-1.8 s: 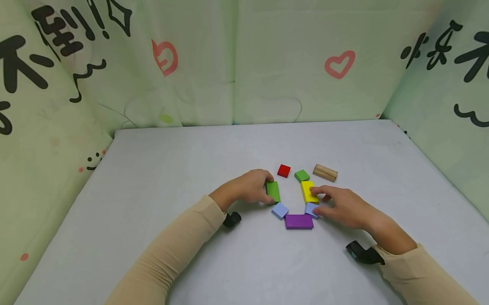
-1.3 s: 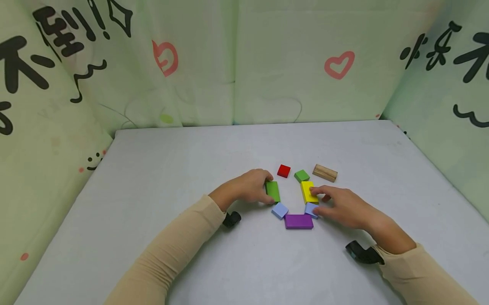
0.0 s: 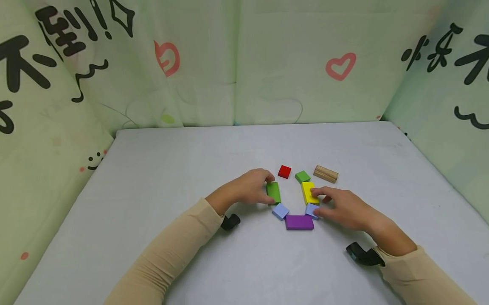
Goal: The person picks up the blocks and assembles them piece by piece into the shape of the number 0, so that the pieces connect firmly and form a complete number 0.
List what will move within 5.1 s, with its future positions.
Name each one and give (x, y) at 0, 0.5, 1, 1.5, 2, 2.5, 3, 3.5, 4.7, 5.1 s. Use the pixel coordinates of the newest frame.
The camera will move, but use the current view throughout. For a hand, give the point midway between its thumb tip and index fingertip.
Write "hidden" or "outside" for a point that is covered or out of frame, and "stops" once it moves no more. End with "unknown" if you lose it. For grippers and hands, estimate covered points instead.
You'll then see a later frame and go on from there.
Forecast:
left hand: (280, 190) (284, 191) (289, 191) (293, 184) (293, 175) (294, 172) stops

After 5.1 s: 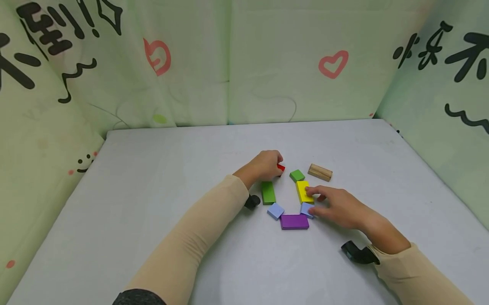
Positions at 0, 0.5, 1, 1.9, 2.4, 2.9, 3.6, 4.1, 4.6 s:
small red square block: (280, 169) (281, 169) (279, 168) (274, 168) (272, 170) stops
left hand: (287, 167) (287, 167) (286, 167) (280, 168) (279, 169) stops

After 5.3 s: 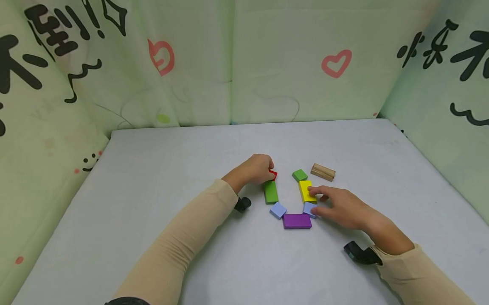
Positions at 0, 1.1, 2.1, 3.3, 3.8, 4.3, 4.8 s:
left hand: (278, 172) (281, 168) (286, 179) (286, 199) (284, 201) stops

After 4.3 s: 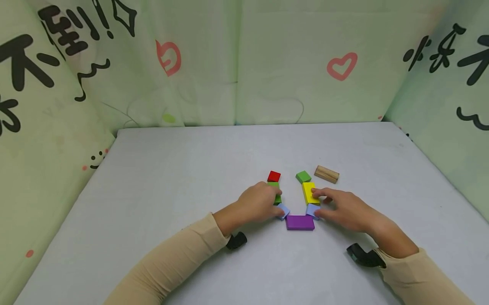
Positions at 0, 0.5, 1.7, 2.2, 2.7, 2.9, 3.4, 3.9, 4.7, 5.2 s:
plain wooden rectangular block: (327, 175) (327, 175) (327, 175) (326, 173) (325, 173) (325, 173) (325, 172) (322, 168) (297, 160) (287, 162)
right hand: (316, 202) (316, 199) (330, 175) (330, 173) (328, 173) (327, 173) (326, 171) (322, 166) (299, 159) (290, 161)

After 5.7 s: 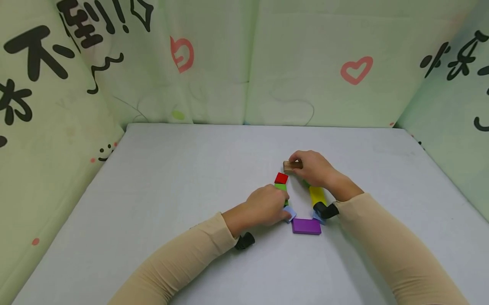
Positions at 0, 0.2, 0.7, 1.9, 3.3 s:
left hand: (293, 209) (293, 209) (293, 208) (293, 209) (291, 184)
right hand: (297, 166) (297, 167) (295, 168) (295, 171) (316, 172)

